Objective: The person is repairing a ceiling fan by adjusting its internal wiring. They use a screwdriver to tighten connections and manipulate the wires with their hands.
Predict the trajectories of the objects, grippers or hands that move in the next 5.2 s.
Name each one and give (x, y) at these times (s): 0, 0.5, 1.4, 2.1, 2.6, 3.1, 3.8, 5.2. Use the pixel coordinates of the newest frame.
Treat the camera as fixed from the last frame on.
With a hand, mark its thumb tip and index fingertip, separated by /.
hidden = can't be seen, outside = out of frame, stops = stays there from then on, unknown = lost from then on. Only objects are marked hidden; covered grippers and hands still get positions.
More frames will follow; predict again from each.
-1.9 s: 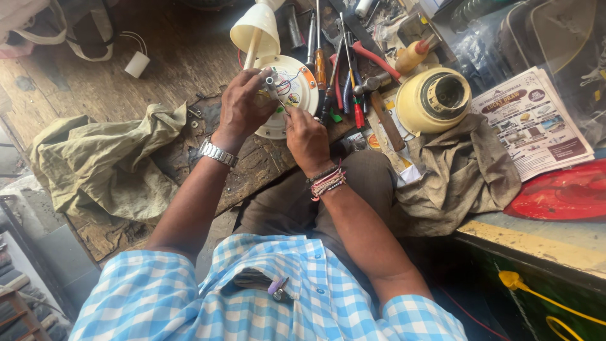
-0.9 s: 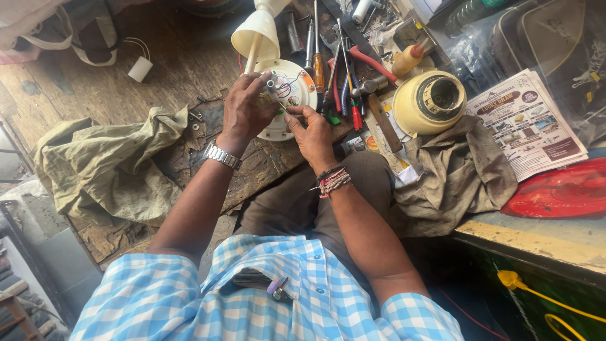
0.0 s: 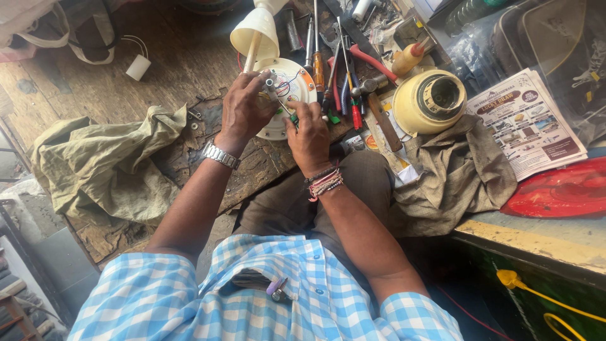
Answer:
green-handled screwdriver: (290, 114) (290, 115) (299, 100) (287, 108) (287, 108) (285, 111) (281, 111) (298, 114)
left hand: (275, 102)/(268, 72) (276, 99)/(270, 71) (278, 103)/(278, 90) (272, 108)/(263, 87) (270, 105)/(268, 72) (269, 105)/(269, 70) (269, 104)/(272, 77) (275, 106)/(291, 84)
right hand: (284, 120)/(292, 103) (293, 114)/(302, 104) (282, 101)/(283, 92) (286, 109)/(283, 98) (291, 104)/(289, 94) (287, 107)/(285, 97) (283, 101)/(281, 94) (293, 119)/(295, 107)

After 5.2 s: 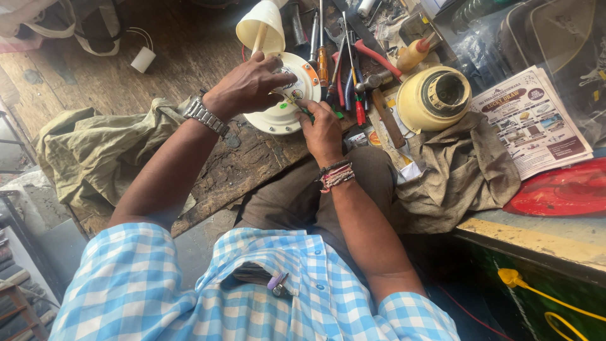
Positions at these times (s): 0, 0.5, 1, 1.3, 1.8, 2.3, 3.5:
right hand: (298, 113)/(299, 101) (298, 112)/(300, 100) (293, 110)/(309, 103) (289, 114)/(307, 104) (301, 101)/(306, 107) (292, 107)/(307, 100) (296, 109)/(302, 98)

